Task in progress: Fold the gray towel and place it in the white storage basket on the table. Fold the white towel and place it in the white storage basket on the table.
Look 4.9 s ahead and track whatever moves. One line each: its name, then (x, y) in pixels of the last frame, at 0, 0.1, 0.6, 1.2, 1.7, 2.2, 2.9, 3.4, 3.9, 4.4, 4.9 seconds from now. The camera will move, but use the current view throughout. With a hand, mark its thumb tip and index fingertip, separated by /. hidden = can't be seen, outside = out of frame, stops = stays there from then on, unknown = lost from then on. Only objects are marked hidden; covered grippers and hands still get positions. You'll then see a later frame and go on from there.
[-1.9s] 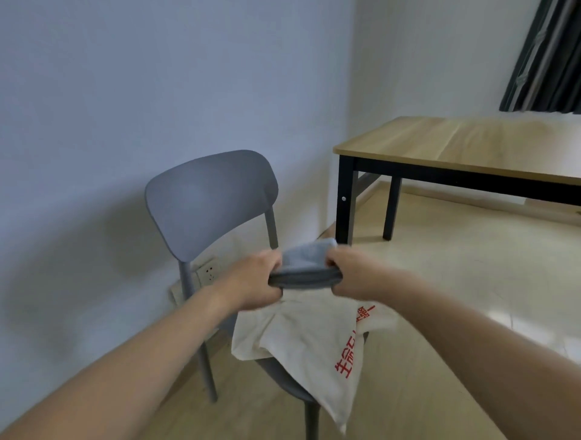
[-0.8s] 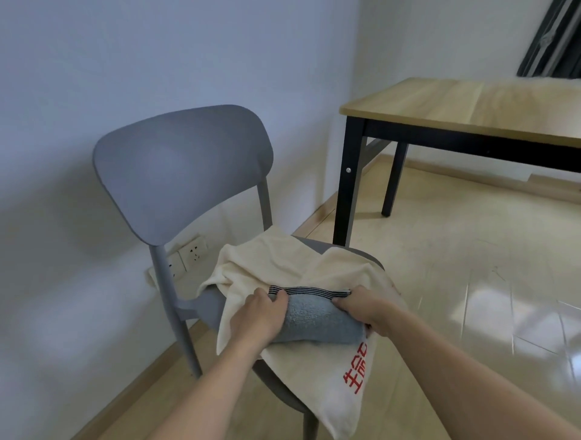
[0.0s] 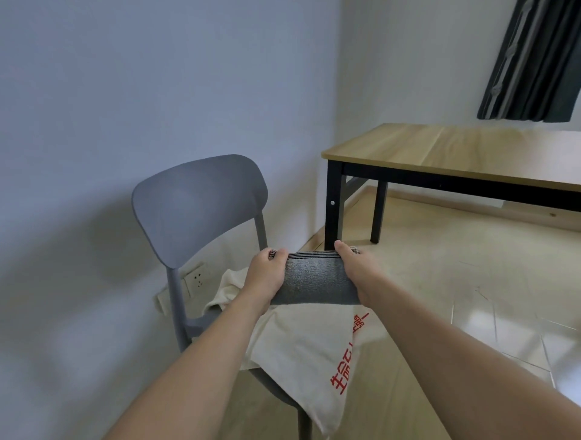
gray towel with striped edge: (315, 279) (321, 275) (354, 169) outside outside outside outside outside outside outside outside
left hand: (284, 247)/(286, 261) (290, 246)/(290, 261) (320, 155)/(319, 171) outside outside outside outside outside outside outside outside
right hand: (332, 237)/(332, 259) (341, 244)/(340, 257) (370, 163)/(369, 176) outside outside outside outside outside outside outside outside

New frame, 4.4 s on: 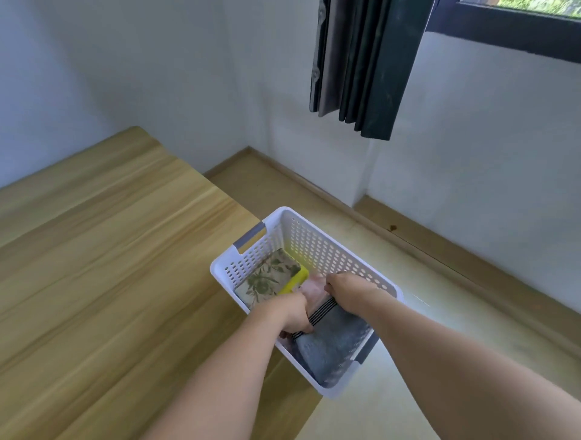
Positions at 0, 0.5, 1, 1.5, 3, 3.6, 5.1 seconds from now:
left hand: (310, 327)/(296, 327) (279, 291)/(278, 289) outside outside outside outside outside
right hand: (330, 287)/(331, 289) (325, 262)/(322, 262) (48, 369)/(76, 324) outside outside outside outside

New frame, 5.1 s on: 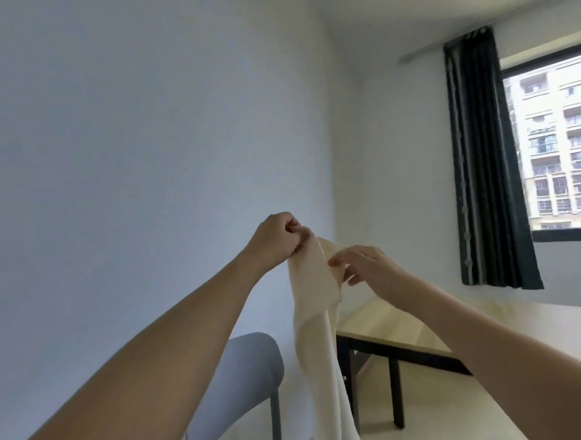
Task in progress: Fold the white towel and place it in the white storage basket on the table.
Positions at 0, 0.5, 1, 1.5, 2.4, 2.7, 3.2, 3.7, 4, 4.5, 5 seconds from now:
white towel with red lettering: (320, 345) (335, 278) (365, 216) (329, 261) (308, 351) outside outside outside outside outside outside
left hand: (300, 231)/(299, 238) (293, 135)/(272, 144) (297, 64)/(252, 78) (291, 159)/(274, 162) (282, 276)/(290, 272) outside outside outside outside outside (273, 405)/(265, 416)
right hand: (337, 255)/(328, 271) (359, 150)/(386, 173) (373, 75)/(372, 97) (344, 168)/(361, 177) (342, 267)/(337, 278) outside outside outside outside outside outside

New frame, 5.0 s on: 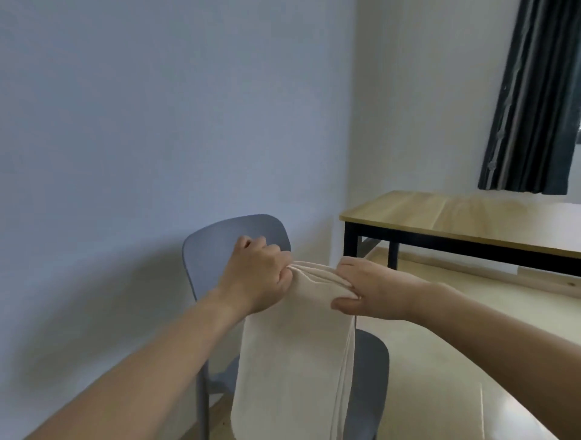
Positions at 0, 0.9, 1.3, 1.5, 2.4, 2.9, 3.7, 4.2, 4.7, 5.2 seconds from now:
white towel with red lettering: (295, 358) (358, 375) (358, 358) (335, 367) (334, 437) (334, 395) (355, 302) (336, 374) (328, 397) (323, 394)
left hand: (284, 263)/(275, 275) (299, 230)/(319, 229) (295, 246)/(293, 248) (288, 253)/(294, 250) outside (315, 363)/(307, 361) (316, 242)/(305, 238) (312, 291)/(304, 290) (288, 329)/(280, 326) (313, 406)/(311, 415)
right hand: (329, 300)/(339, 296) (407, 263)/(398, 249) (379, 270)/(397, 272) (365, 275)/(368, 268) outside (355, 374)/(354, 367) (402, 246)/(394, 250) (375, 298)/(361, 299) (323, 329)/(323, 310) (309, 353)/(309, 339)

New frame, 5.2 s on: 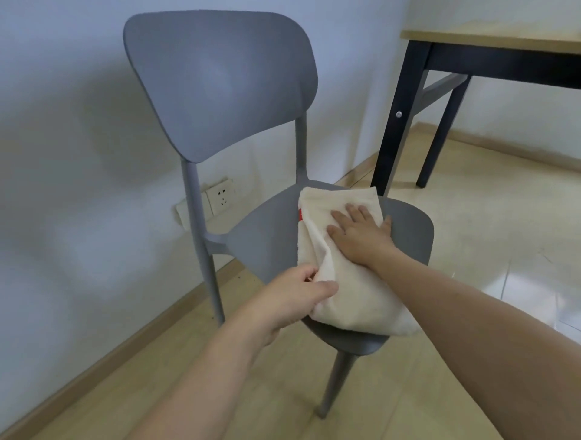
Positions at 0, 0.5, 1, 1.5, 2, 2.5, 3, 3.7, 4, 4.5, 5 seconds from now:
white towel with red lettering: (347, 268) (345, 266) (354, 265) (362, 271) (359, 280) (358, 278) (363, 292) (363, 289) (366, 282) (364, 278) (338, 245)
left hand: (336, 281)/(331, 289) (315, 280)/(322, 295) (338, 294)/(340, 290) (328, 289)/(333, 298) (313, 283)/(311, 312) (334, 300)/(342, 304) (314, 356)/(341, 313) (337, 353)/(326, 325) (349, 331)/(338, 313) (335, 277)/(319, 272) (303, 210)/(297, 207)
right hand: (332, 223)/(334, 208) (337, 222)/(337, 208) (394, 297)/(401, 310) (438, 280)/(417, 279) (428, 298)/(413, 300) (428, 294)/(408, 293) (437, 338)/(427, 299) (432, 347)/(422, 311) (439, 317)/(432, 311) (432, 257)/(421, 265) (371, 207)/(371, 211)

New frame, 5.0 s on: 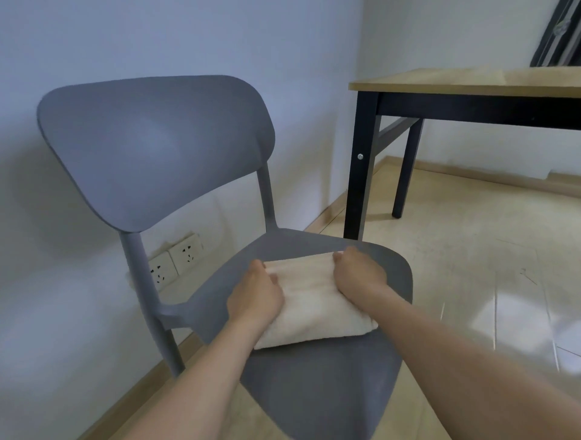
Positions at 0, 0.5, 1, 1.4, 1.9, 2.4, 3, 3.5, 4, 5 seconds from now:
white towel with red lettering: (310, 302) (312, 305) (311, 314) (314, 252) (334, 263) (323, 257) (325, 319) (323, 309) (342, 298) outside
left hand: (268, 268)/(263, 264) (277, 280)/(280, 272) (282, 285)/(279, 282) (275, 223)/(283, 223) (267, 273)/(274, 267) (269, 284)/(280, 270) (284, 296)/(275, 309) (266, 294)/(256, 295) (286, 263)/(289, 269) outside
right hand: (342, 255)/(343, 259) (321, 279)/(324, 259) (321, 293)/(320, 272) (339, 239)/(335, 227) (385, 281)/(372, 260) (381, 287)/(369, 267) (360, 300)/(358, 295) (360, 283)/(357, 284) (383, 270)/(376, 276) outside

